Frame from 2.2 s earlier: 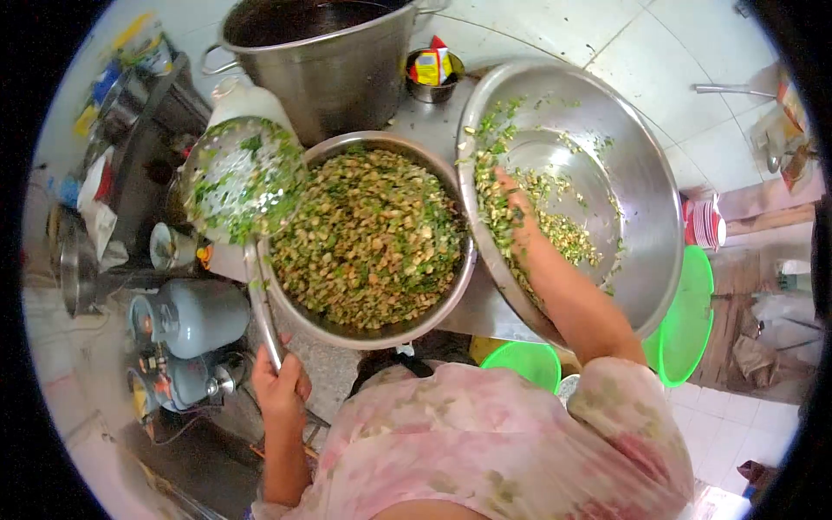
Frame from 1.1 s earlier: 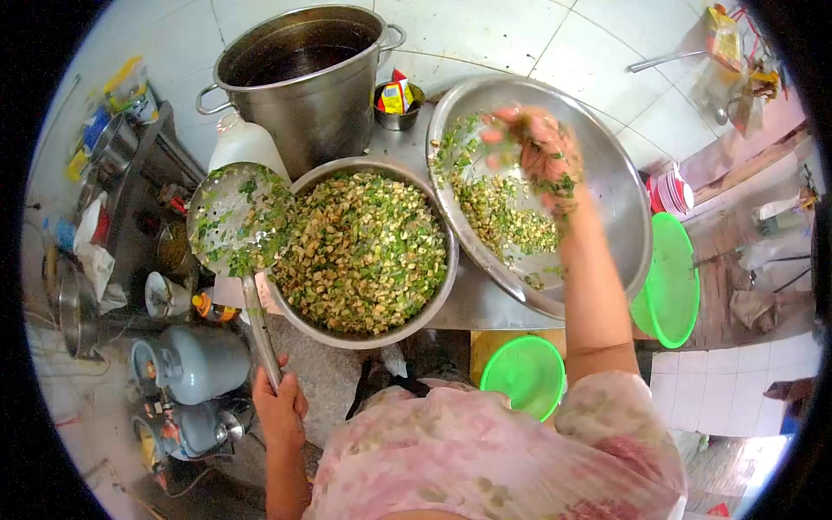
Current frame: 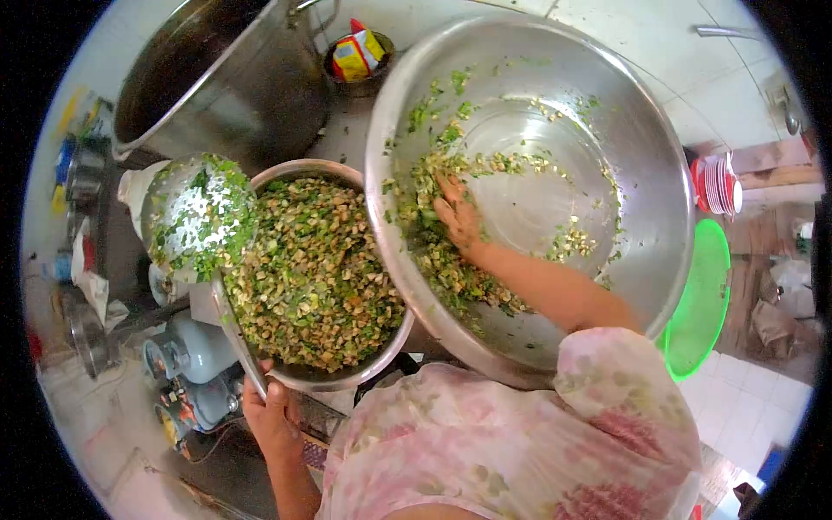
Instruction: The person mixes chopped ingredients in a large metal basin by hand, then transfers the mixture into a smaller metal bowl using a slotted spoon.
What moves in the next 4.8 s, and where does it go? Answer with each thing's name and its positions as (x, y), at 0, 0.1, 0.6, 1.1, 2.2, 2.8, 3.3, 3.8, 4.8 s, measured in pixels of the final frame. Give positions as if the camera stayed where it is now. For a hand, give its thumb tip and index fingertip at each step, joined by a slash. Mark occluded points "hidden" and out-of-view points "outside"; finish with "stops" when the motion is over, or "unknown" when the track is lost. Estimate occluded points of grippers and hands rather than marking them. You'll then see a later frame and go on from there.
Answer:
metal slotted spoon: (203, 221) (196, 228) (177, 269) (167, 251) (185, 246) (195, 231) (187, 269) (188, 313) (188, 317)
chopped vegetable mixture: (445, 234) (436, 226) (343, 222) (463, 252) (463, 252) (463, 252) (440, 241) (331, 255) (318, 286)
left hand: (275, 383)/(269, 368) (274, 386)/(268, 371) (258, 413)/(250, 396) (247, 399)/(239, 384) (268, 405)/(253, 385) (280, 394)/(270, 383) (267, 421)/(259, 404) (263, 444)/(253, 425) (246, 449)/(235, 430)
right hand: (440, 201)/(450, 177) (425, 187)/(435, 171) (320, 233)/(328, 209) (505, 204)/(516, 175) (582, 73)/(581, 86) (520, 150)/(523, 125) (435, 199)/(410, 201) (313, 259)/(310, 240) (238, 397)/(216, 357)

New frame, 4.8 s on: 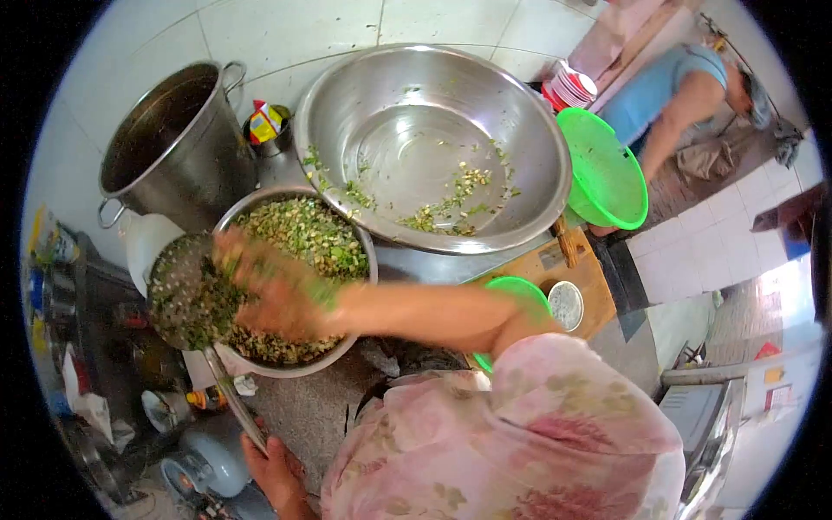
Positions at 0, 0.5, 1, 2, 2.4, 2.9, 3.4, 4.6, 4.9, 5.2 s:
metal slotted spoon: (195, 294) (169, 260) (186, 216) (198, 222) (197, 244) (230, 305) (193, 286) (207, 203) (217, 197) (215, 210)
chopped vegetable mixture: (296, 266) (296, 266) (404, 232) (416, 254) (331, 172) (295, 287) (295, 287) (407, 246) (370, 227) (431, 258)
left hand: (275, 434)/(259, 424) (256, 376)/(249, 370) (264, 317)/(252, 323) (284, 326)/(269, 328) (285, 379)/(271, 368) (308, 445)/(290, 430) (284, 424)/(267, 410) (282, 298)/(263, 313) (292, 298)/(273, 309) (296, 318)/(277, 326)
right hand: (251, 309)/(231, 263) (465, 128)/(474, 133) (417, 218)/(419, 218) (389, 224)/(377, 217) (311, 140)/(295, 150) (218, 184)/(214, 162) (276, 170)/(273, 146) (440, 227)/(407, 209) (372, 206)/(349, 181) (433, 242)/(403, 231)

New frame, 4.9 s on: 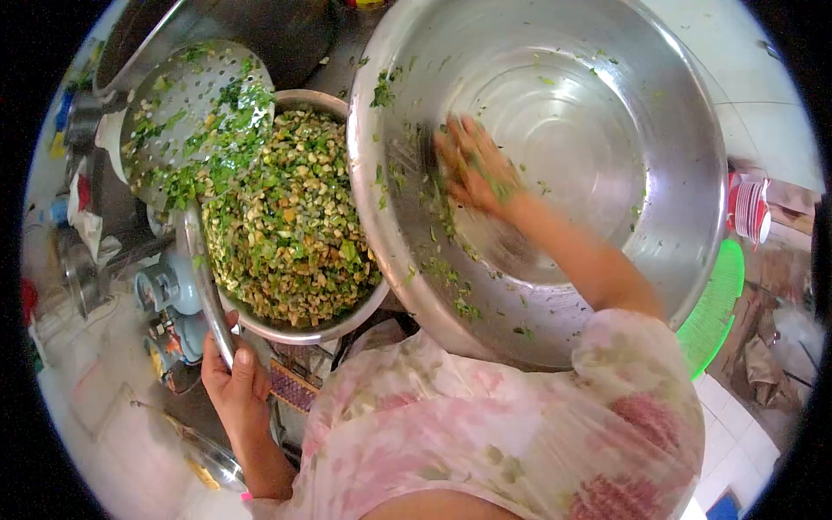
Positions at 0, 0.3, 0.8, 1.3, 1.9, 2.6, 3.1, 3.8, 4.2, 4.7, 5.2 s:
metal slotted spoon: (198, 127) (183, 161) (135, 256) (164, 304) (127, 213) (156, 192) (160, 194) (137, 294) (138, 297) (119, 248) (121, 202)
chopped vegetable mixture: (442, 182) (479, 270) (328, 228) (289, 224) stops
left hand: (243, 348)/(231, 318) (240, 375)/(229, 341) (220, 407)/(209, 382) (229, 426)/(216, 402) (209, 387)/(197, 357) (231, 393)/(206, 363) (230, 393)/(218, 362) (219, 420)/(209, 398) (220, 420)/(207, 399) (207, 399)/(192, 372) (209, 391)/(198, 362)
right hand: (450, 183)/(438, 135) (478, 298)/(459, 250) (218, 359)/(176, 277) (114, 258)/(93, 221) (619, 195)/(636, 206) (553, 46)/(582, 51) (499, 311)/(484, 275) (223, 323)/(217, 258) (221, 207)/(284, 134) (543, 75)/(534, 55) (583, 43)/(614, 56)

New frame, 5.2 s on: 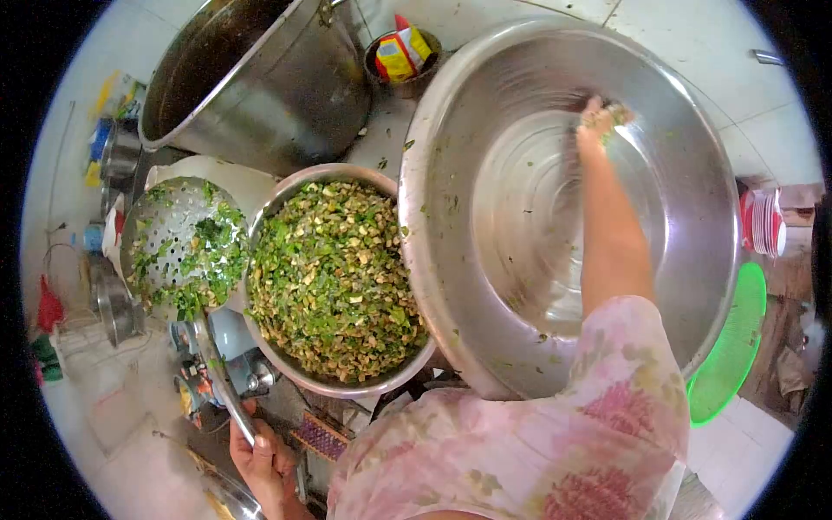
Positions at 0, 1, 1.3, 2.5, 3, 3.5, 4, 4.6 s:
metal slotted spoon: (183, 250) (186, 327) (204, 348) (174, 314) (123, 263) (170, 298) (153, 305) (184, 402)
left hand: (264, 430)/(251, 405) (228, 431)/(228, 405) (235, 432)/(224, 408) (163, 370)/(161, 342) (174, 364)/(180, 336) (190, 382)/(179, 358) (188, 393)/(189, 363) (193, 433)/(183, 402)
right hand: (593, 100)/(622, 107) (178, 298)/(172, 284) (201, 358)/(199, 355) (155, 339)/(175, 313) (161, 347)/(189, 332) (202, 296)/(228, 231) (133, 329)/(137, 285) outside/(611, 219)

